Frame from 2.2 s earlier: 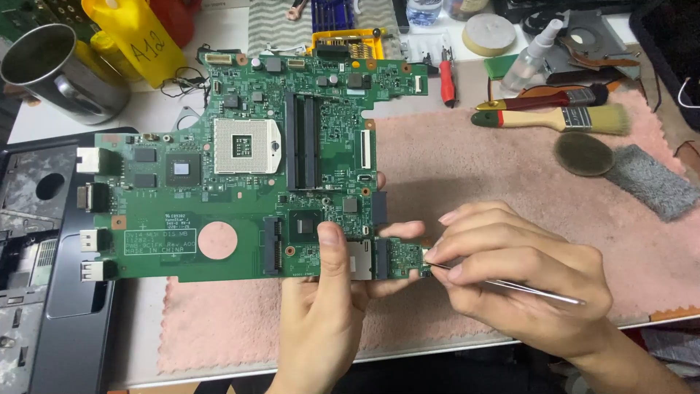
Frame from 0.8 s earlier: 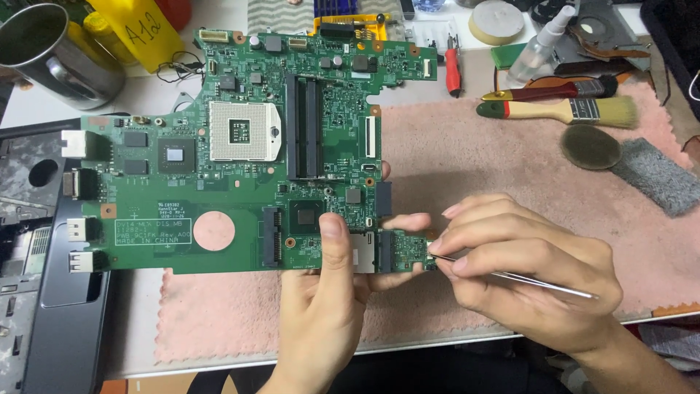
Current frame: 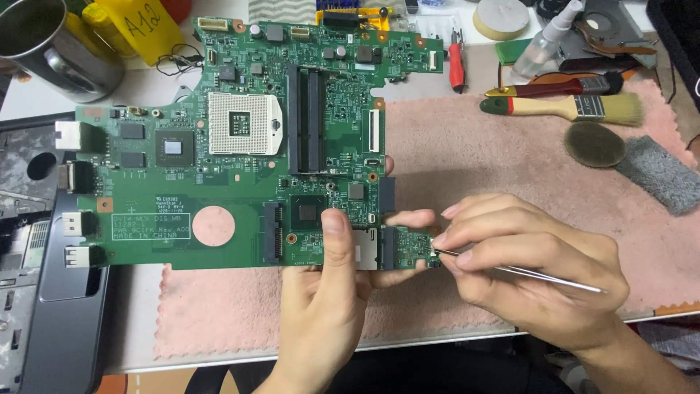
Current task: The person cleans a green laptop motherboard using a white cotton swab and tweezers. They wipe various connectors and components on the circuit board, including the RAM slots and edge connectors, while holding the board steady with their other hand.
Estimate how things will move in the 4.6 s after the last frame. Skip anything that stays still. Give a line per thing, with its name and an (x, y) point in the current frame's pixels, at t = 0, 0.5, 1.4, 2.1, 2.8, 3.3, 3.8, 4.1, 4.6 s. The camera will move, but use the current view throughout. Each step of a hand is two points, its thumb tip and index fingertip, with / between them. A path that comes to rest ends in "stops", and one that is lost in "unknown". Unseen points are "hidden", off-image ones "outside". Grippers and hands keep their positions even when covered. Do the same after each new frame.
metal tweezers: (521, 271) (522, 271) (513, 271) (507, 274) (502, 280) (502, 267) (503, 274) (504, 272) (511, 265)
left hand: (334, 215)/(377, 172) (331, 216)/(378, 172) (333, 215)/(381, 172) (334, 215)/(384, 175) (336, 216)/(382, 174) (335, 215)/(391, 180) (334, 214)/(384, 176) stops
right hand: (445, 274)/(462, 257) (446, 273)/(464, 258) (438, 269)/(456, 256) (433, 268)/(448, 256) (431, 275)/(445, 257) (435, 264)/(446, 250) (435, 263)/(450, 254) (433, 259)/(450, 253) (440, 260)/(457, 254)

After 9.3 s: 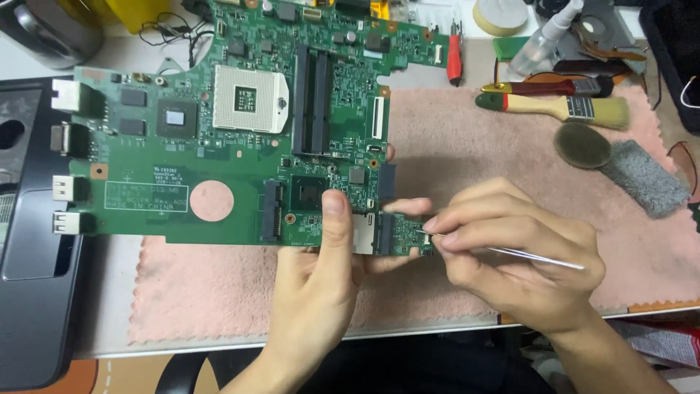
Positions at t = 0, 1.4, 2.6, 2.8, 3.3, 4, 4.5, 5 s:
green laptop motherboard: (265, 141) (266, 144) (265, 143) (267, 143) (274, 147) (292, 145) (284, 144) (280, 145)
metal tweezers: (505, 251) (502, 258) (507, 250) (507, 251) (508, 252) (518, 245) (517, 246) (512, 241)
left hand: (336, 197)/(385, 165) (336, 197)/(386, 162) (336, 198)/(386, 162) (338, 198)/(387, 162) (342, 201)/(372, 155) (351, 195)/(359, 149) (350, 196)/(369, 157) (344, 196)/(364, 156)
right hand: (434, 245)/(447, 237) (435, 248)/(456, 245) (437, 245)/(457, 237) (437, 243)/(458, 238) (439, 243)/(460, 240) (450, 233)/(466, 235) (447, 232)/(459, 235) (445, 235)/(458, 232)

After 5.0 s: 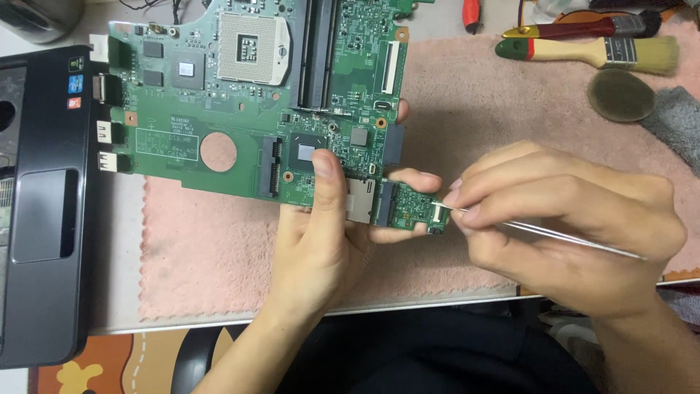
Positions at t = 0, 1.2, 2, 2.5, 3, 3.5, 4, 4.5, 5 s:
green laptop motherboard: (266, 94) (268, 94) (270, 95) (270, 96) (271, 96) (270, 96) (272, 98) (277, 99) (290, 120)
metal tweezers: (538, 230) (545, 223) (525, 234) (533, 231) (528, 228) (524, 233) (519, 234) (523, 230) (553, 181)
left hand: (324, 154)/(375, 112) (322, 154)/(378, 111) (324, 153)/(382, 115) (324, 154)/(385, 117) (325, 155)/(387, 117) (324, 153)/(385, 116) (326, 155)/(385, 117) (327, 159)/(396, 121) (296, 169)/(401, 163)
right hand: (454, 212)/(467, 210) (455, 205)/(477, 206) (441, 203)/(455, 210) (448, 197)/(464, 207) (443, 208)/(458, 209) (439, 198)/(458, 209) (435, 203)/(452, 211) (435, 210)/(457, 205) (458, 180)/(483, 174)

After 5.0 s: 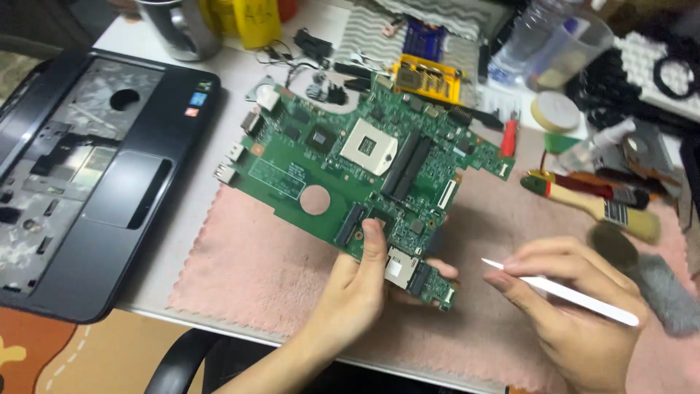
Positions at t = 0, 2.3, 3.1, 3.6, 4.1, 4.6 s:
green laptop motherboard: (362, 178) (355, 143) (383, 164) (360, 152) stops
metal tweezers: (560, 291) (572, 221) (591, 213) (566, 284) (502, 285) (499, 295)
left hand: (373, 221)/(440, 240) (415, 368)/(406, 373) (404, 216)/(481, 122) (396, 201)/(453, 119) (381, 192)/(433, 107) (387, 191)/(437, 103)
right hand: (486, 268)/(508, 270) (534, 215)/(534, 194) (563, 210)/(571, 211) (500, 276)/(499, 265) (448, 274)/(465, 255) (447, 272)/(456, 266)

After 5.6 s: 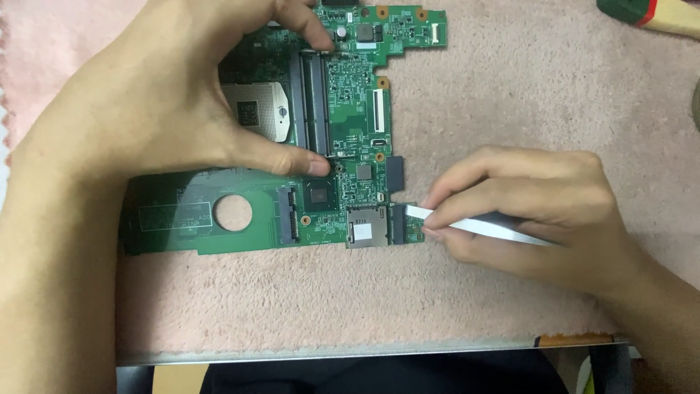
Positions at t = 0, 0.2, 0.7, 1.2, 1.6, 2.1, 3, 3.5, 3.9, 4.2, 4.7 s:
metal tweezers: (481, 228) (488, 224) (489, 225) (484, 232) (488, 241) (490, 243) (491, 251) (491, 253) (490, 250) (487, 246) (487, 245)
right hand: (431, 228)/(430, 225) (423, 221)/(427, 225) (425, 219)/(426, 225) (419, 234)/(423, 234) (416, 239)/(423, 245) (416, 246)/(422, 251) (414, 252)/(426, 258) (412, 250)/(425, 258) (414, 243)/(426, 254) (415, 239)/(424, 252) (416, 234)/(425, 252)

